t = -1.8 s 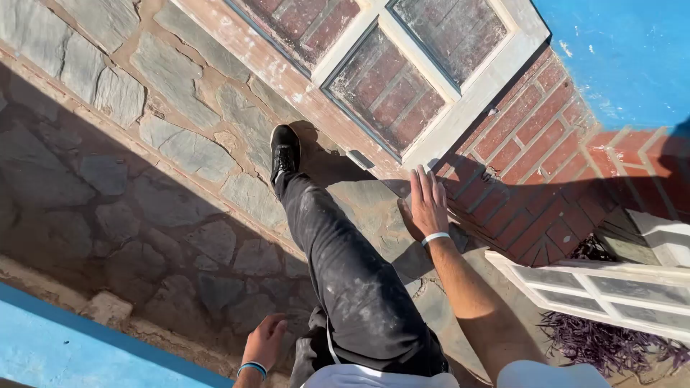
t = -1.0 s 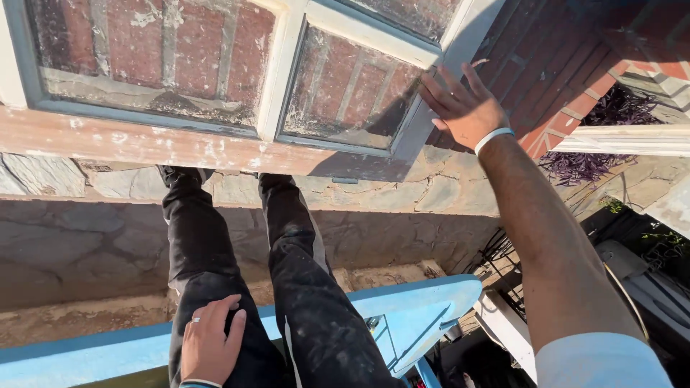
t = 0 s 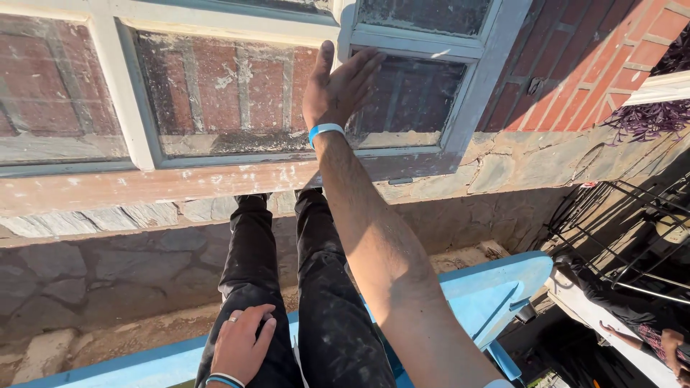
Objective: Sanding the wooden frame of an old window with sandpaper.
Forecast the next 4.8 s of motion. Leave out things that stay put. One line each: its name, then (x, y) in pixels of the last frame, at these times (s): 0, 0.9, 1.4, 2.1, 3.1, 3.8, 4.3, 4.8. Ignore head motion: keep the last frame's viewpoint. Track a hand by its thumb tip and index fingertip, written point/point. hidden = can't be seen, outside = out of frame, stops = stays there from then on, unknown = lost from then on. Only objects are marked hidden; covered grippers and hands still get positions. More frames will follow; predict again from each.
left hand: (271, 323)/(270, 308) (328, 289)/(321, 282) (330, 287)/(323, 281) (347, 231)/(341, 220) (364, 106)/(367, 56) (293, 281)/(281, 274) unknown
right hand: (331, 51)/(378, 53) (391, 103)/(391, 58) (373, 72)/(379, 23) (470, 75)/(480, 42) (496, 59)/(499, 20) (510, 60)/(496, 26) outside outside

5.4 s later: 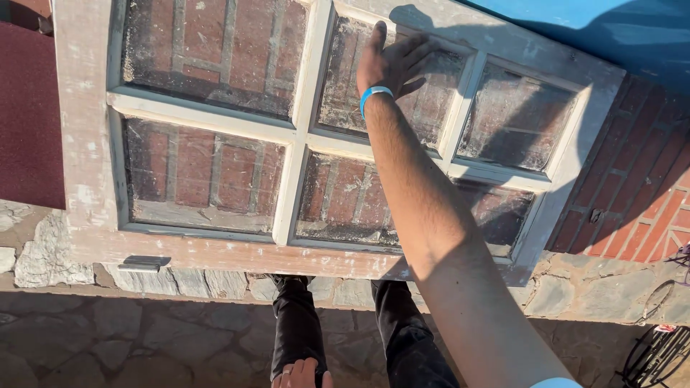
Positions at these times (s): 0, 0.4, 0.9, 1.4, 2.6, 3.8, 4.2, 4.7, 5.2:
left hand: (324, 367)/(312, 360) (320, 371)/(307, 364) (322, 371)/(309, 365) (328, 369)/(313, 364) (327, 372)/(313, 369) (326, 373)/(314, 366) (328, 374)/(316, 366) (328, 371)/(316, 363) (306, 377)/(295, 367)
right hand: (380, 27)/(428, 31) (299, 51)/(338, 20) (302, 184)/(313, 140) (366, 178)/(363, 142) (412, 176)/(378, 164) (428, 231)/(423, 201) (434, 260)/(418, 235) (413, 280)/(410, 246) (277, 275)/(298, 244)

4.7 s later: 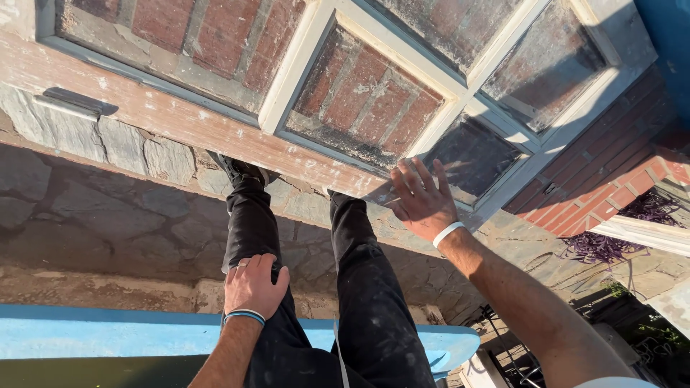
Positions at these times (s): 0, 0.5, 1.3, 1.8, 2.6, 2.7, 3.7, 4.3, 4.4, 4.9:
left hand: (283, 270)/(269, 260) (260, 271)/(247, 260) (180, 136)/(169, 85) (179, 128)/(157, 79) (16, 37)/(51, 15) (9, 12)/outside outside outside outside outside
right hand: (391, 201)/(399, 167) (251, 161)/(284, 131) (217, 136)/(206, 86) (295, 42)/(267, 25) (273, 116)/(251, 97) (282, 92)/(263, 75) outside outside outside outside

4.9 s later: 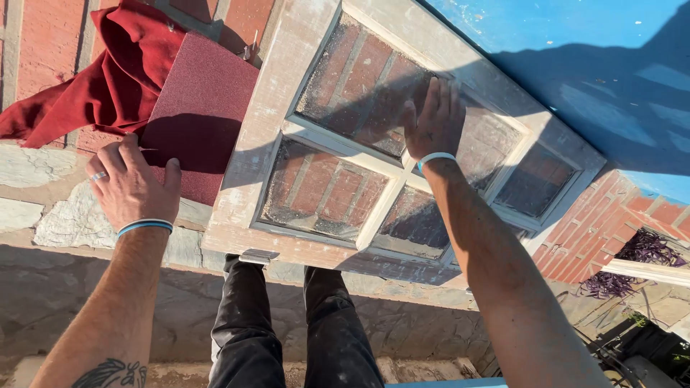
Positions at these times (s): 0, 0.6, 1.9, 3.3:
large maroon sandpaper sheet: (201, 116) (207, 119) (206, 131) (190, 123)
left hand: (175, 167)/(130, 141) (170, 172)/(141, 153) (178, 170)/(173, 167) (143, 202)/(104, 192)
right hand: (404, 105)/(427, 77) (335, 21)/(389, 33) (376, 110)/(385, 65) (378, 212)/(384, 174)

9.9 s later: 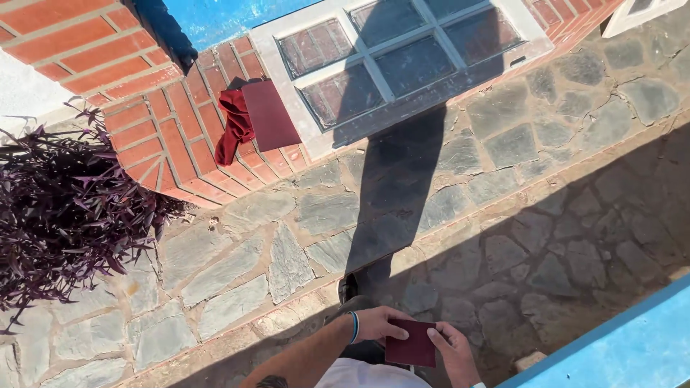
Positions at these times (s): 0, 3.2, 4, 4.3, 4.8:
small folded sandpaper piece: (411, 343) hidden (293, 97) (302, 126) (304, 119)
right hand: (428, 327)/(425, 335) (285, 136)/(287, 108) (299, 167)/(310, 147) (280, 216)/(289, 207) (293, 227)/(298, 225)

